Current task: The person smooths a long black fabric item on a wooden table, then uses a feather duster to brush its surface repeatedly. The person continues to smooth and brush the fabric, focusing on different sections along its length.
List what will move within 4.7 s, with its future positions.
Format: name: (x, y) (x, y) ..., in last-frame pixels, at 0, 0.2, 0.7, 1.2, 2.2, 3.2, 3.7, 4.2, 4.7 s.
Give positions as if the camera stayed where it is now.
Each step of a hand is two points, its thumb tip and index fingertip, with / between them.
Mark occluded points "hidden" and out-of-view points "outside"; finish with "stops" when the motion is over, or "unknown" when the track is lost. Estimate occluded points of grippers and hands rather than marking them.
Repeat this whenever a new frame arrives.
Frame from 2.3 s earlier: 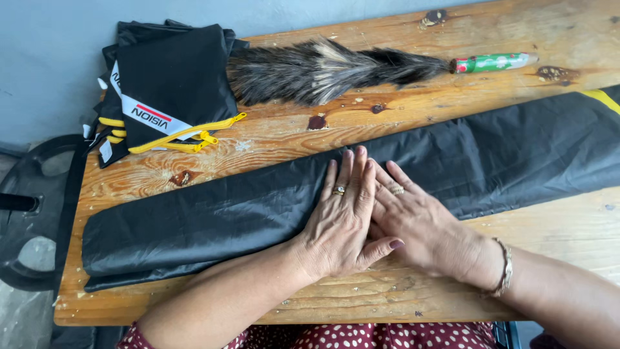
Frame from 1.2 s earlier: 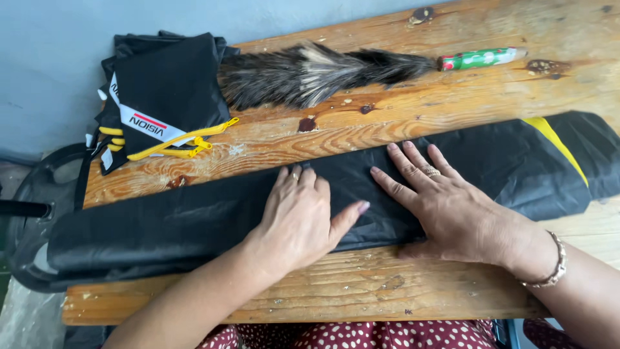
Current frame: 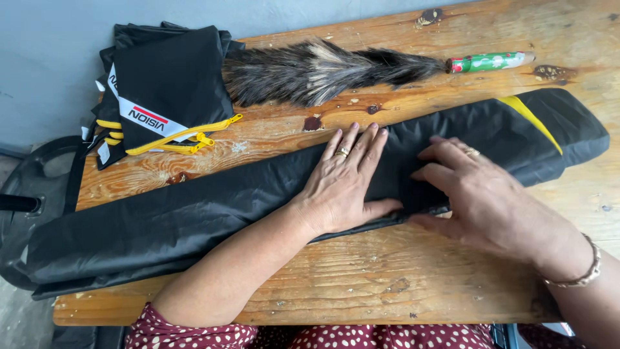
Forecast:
left hand: (399, 206)/(385, 133) (393, 214)/(373, 127) (402, 213)/(375, 129) (403, 211)/(377, 133) (400, 212)/(374, 133) stops
right hand: (413, 222)/(413, 177) (374, 218)/(370, 156) (397, 176)/(419, 116) (433, 143)/(466, 95) (385, 189)/(380, 143) (390, 185)/(393, 140) (408, 162)/(423, 116) (405, 169)/(412, 124) (404, 169)/(409, 125)

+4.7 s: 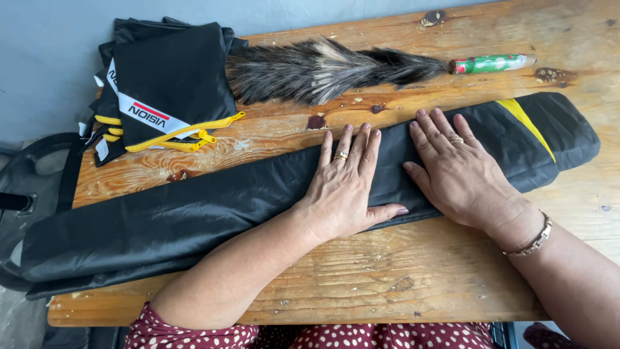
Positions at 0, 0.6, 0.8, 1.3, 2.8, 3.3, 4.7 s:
long folded black fabric with yellow stripe: (312, 193) (312, 192) (313, 193) (311, 196) (296, 202) (296, 202) (287, 204)
left hand: (404, 210)/(377, 131) (405, 213)/(375, 127) (407, 215)/(378, 133) (404, 213)/(385, 142) (390, 218)/(367, 164) (399, 212)/(385, 152) (389, 213)/(372, 158)
right hand: (408, 168)/(413, 124) (417, 159)/(421, 120) (391, 188)/(391, 140) (391, 189)/(392, 145) (400, 181)/(409, 130) (404, 180)/(400, 140) (418, 161)/(432, 116)

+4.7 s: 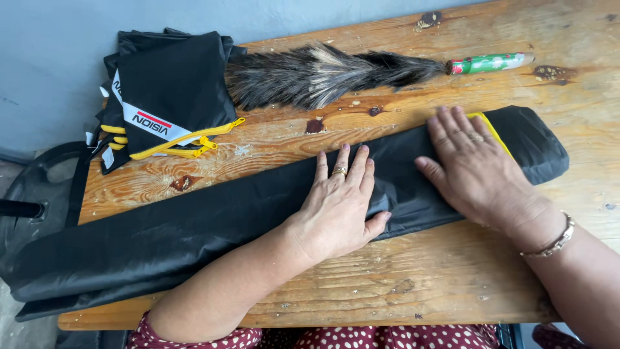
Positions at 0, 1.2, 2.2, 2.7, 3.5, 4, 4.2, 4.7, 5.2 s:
long folded black fabric with yellow stripe: (288, 207) (286, 208) (261, 212) (253, 215) (252, 216) (264, 214) (301, 199) (373, 184) (397, 171)
left hand: (388, 214)/(370, 160) (389, 212)/(371, 156) (369, 203)/(364, 150) (369, 198)/(362, 149) (370, 197)/(363, 148) (374, 189)/(347, 137) (371, 182)/(345, 136) (377, 187)/(359, 137) (380, 188)/(363, 139)
right hand: (417, 162)/(430, 117) (396, 180)/(407, 130) (383, 206)/(393, 142) (425, 149)/(453, 104) (413, 157)/(441, 102) (387, 189)/(383, 142) (428, 171)/(428, 124) (382, 201)/(383, 154) (432, 156)/(446, 115)

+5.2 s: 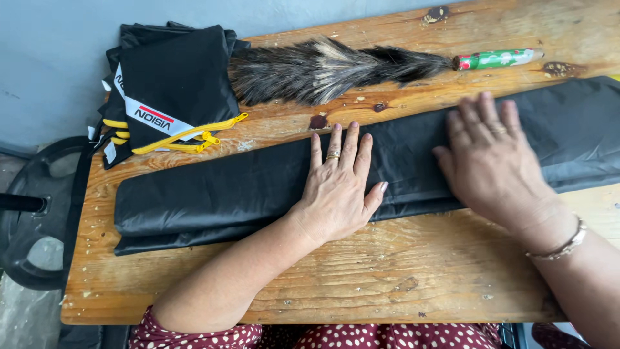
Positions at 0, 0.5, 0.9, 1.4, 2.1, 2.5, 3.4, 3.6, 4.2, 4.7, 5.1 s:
long folded black fabric with yellow stripe: (402, 169) (432, 151) (436, 150) (438, 150) (435, 150) (435, 150) (433, 150) (433, 151) (433, 150) (436, 150) (454, 153)
left hand: (384, 186)/(368, 136) (374, 174)/(356, 128) (379, 183)/(363, 134) (377, 179)/(362, 129) (393, 183)/(359, 124) (393, 186)/(359, 125) (395, 186)/(361, 127) (396, 188)/(362, 127) (395, 189)/(361, 126) (400, 196)/(376, 134) (395, 190)/(355, 134)
right hand: (437, 154)/(453, 112) (438, 167)/(433, 127) (389, 196)/(385, 150) (372, 209)/(364, 165) (390, 179)/(399, 123) (371, 202)/(359, 154) (381, 191)/(384, 135) (381, 195)/(369, 147) (382, 203)/(369, 154) (382, 200)/(374, 148) (406, 189)/(410, 149)

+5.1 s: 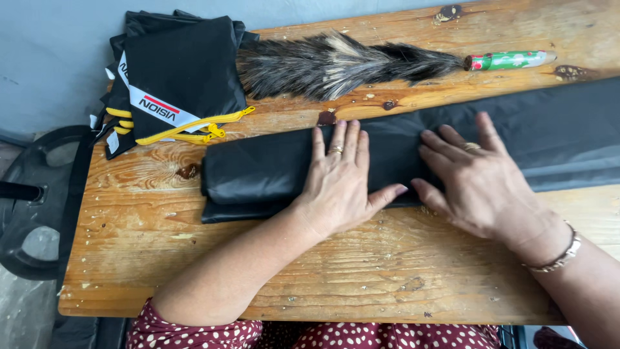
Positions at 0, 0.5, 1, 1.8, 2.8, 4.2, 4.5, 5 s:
long folded black fabric with yellow stripe: (465, 153) (475, 158) (484, 158) (502, 164) (525, 160) stops
left hand: (403, 188)/(364, 130) (405, 191)/(367, 130) (404, 188)/(357, 126) (407, 194)/(368, 133) (402, 191)/(357, 131) (396, 182)/(347, 123) (394, 183)/(347, 124) (394, 180)/(366, 125)
right hand: (414, 188)/(419, 148) (398, 193)/(394, 148) (392, 194)/(385, 153) (398, 200)/(391, 156) (398, 195)/(397, 154) (384, 200)/(382, 157) (388, 208)/(384, 162) (387, 209)/(384, 161)

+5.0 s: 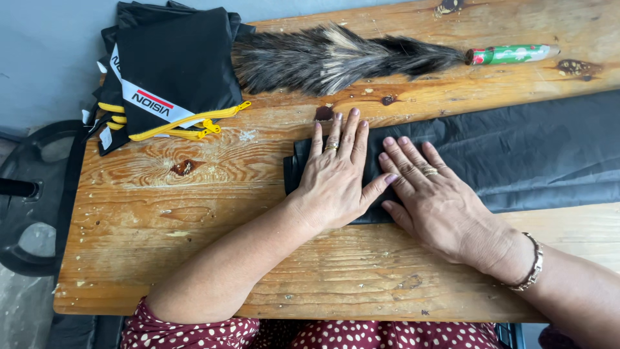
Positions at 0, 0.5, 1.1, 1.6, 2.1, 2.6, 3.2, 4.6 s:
long folded black fabric with yellow stripe: (523, 158) (527, 157) (529, 156) (526, 157) (526, 156) (526, 157) (521, 161) (474, 160)
left hand: (393, 178)/(364, 121) (382, 170)/(353, 120) (370, 171)/(353, 122) (375, 163)/(352, 118) (376, 164)/(352, 119) (377, 165)/(353, 118) (392, 212)/(376, 140) (353, 184)/(357, 198)
right hand: (385, 206)/(382, 158) (409, 173)/(432, 125) (414, 165)/(440, 115) (394, 186)/(409, 132) (399, 177)/(418, 125) (385, 197)/(390, 143) (404, 181)/(407, 132) (484, 201)/(452, 144)

